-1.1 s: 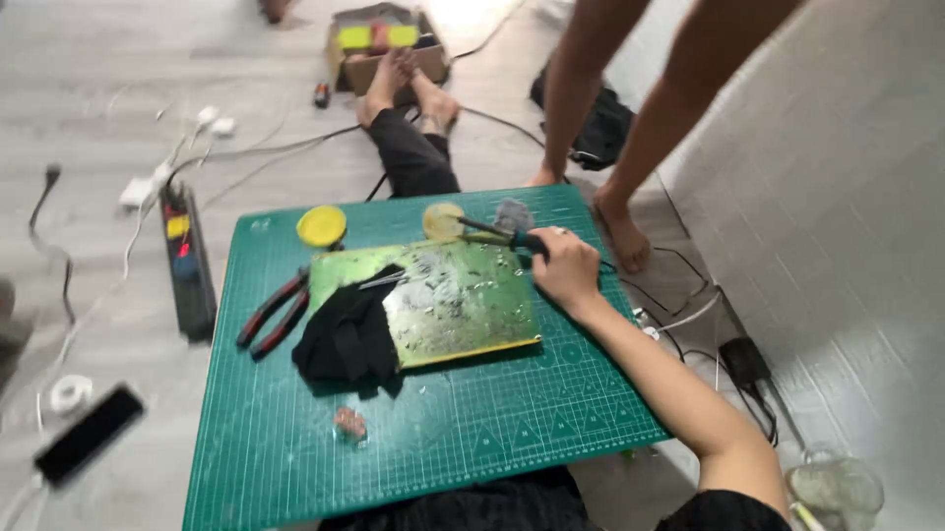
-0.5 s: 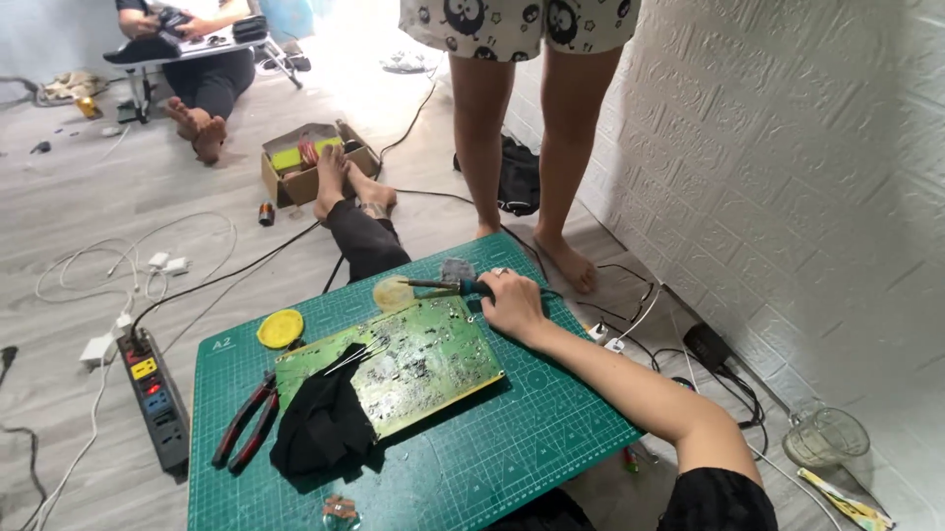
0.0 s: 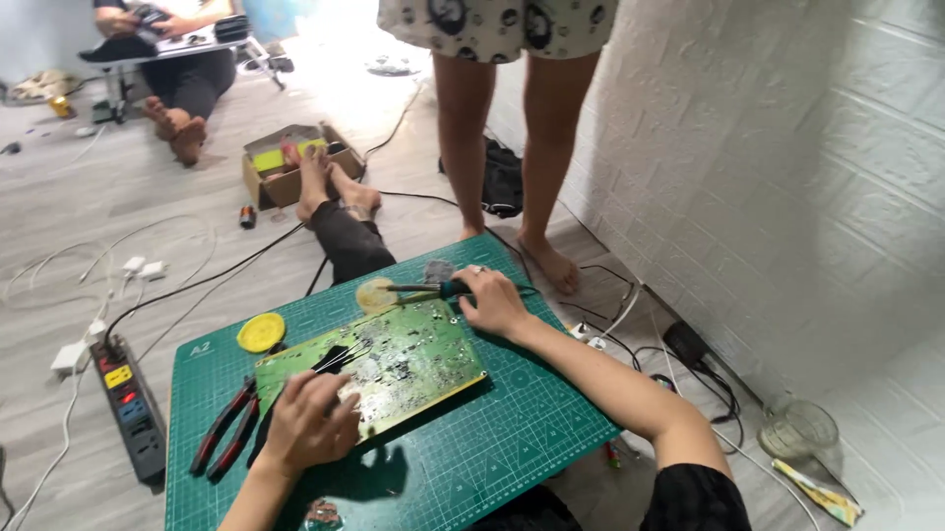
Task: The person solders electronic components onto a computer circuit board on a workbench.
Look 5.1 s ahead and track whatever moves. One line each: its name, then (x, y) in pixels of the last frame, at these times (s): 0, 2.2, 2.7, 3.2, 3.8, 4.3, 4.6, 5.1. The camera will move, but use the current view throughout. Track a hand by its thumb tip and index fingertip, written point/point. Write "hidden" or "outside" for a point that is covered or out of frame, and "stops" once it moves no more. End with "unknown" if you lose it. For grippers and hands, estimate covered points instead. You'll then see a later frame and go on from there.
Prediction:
teal-handled soldering iron: (447, 289) (431, 308) (431, 308) (431, 308) (431, 308) (439, 306) (442, 306) (446, 300)
left hand: (362, 416)/(361, 402) (359, 384)/(353, 359) (363, 383)/(360, 356) (347, 379)/(337, 355) (340, 393)/(332, 381) (339, 389)/(335, 379) (338, 387)/(335, 373) (334, 386)/(327, 362)

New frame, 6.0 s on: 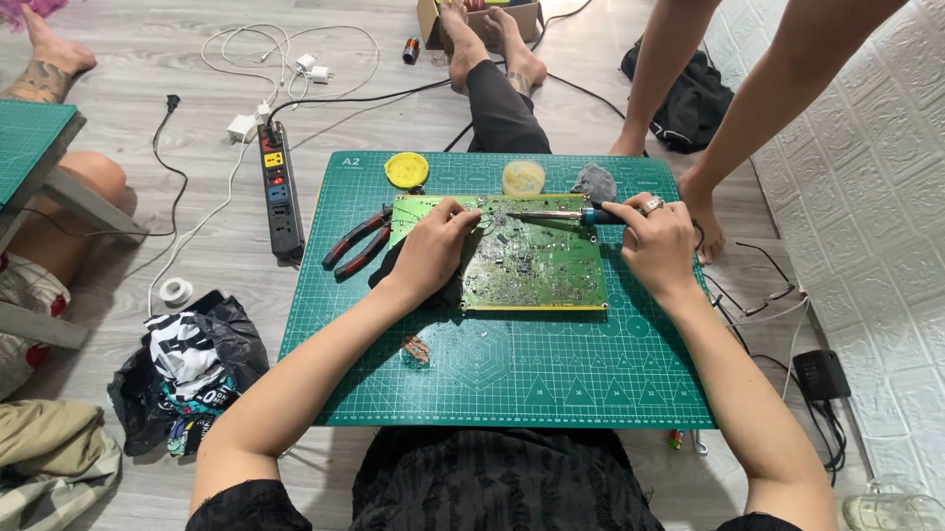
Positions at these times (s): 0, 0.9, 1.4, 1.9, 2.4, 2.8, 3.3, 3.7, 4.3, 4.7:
teal-handled soldering iron: (588, 217) (584, 201) (595, 207) (620, 204) (616, 208) (618, 209) (599, 231) (591, 237) stops
green circuit board: (498, 252) (498, 253) (503, 283) stops
metal tweezers: (475, 217) (430, 192) (433, 197) (486, 243) stops
black cloth: (419, 276) (429, 271) (425, 303) (434, 324) stops
left hand: (471, 229)/(477, 214) (426, 198)/(431, 188) (426, 207)/(433, 192) (475, 251)/(489, 238) stops
right hand: (634, 227)/(606, 206) (610, 224)/(600, 201) (622, 230)/(608, 209) (627, 223)/(632, 209) (614, 221)/(634, 220) (625, 222)/(627, 205) (613, 235)/(601, 217) (605, 241)/(593, 222) stops

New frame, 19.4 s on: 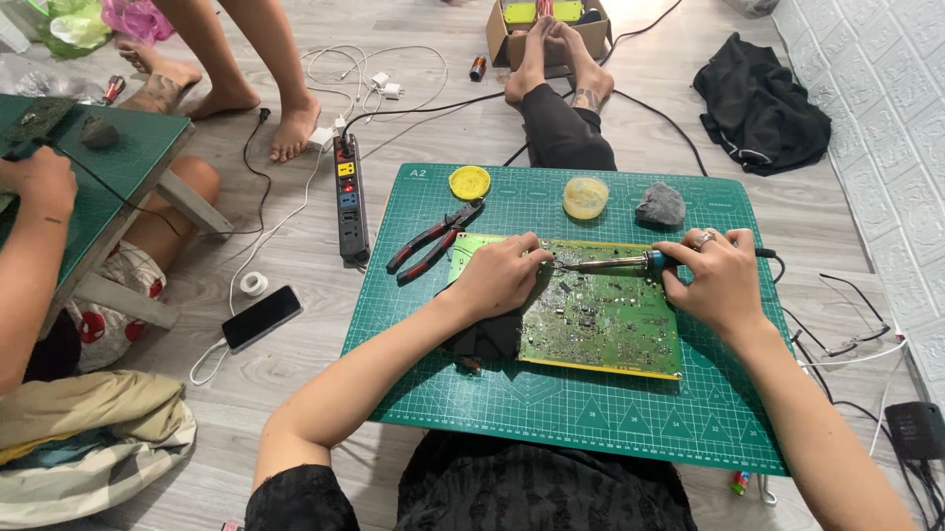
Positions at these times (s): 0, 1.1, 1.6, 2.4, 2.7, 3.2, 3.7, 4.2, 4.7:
teal-handled soldering iron: (654, 260) (653, 261) (658, 260) (681, 237) (692, 230) stops
right hand: (666, 268)/(658, 250) (666, 268)/(663, 252) (671, 266)/(667, 253) (687, 251)/(690, 231) (699, 246)/(713, 229) (694, 249)/(720, 225) (696, 245)/(737, 203) (667, 251)/(675, 222) (648, 266)/(647, 240)

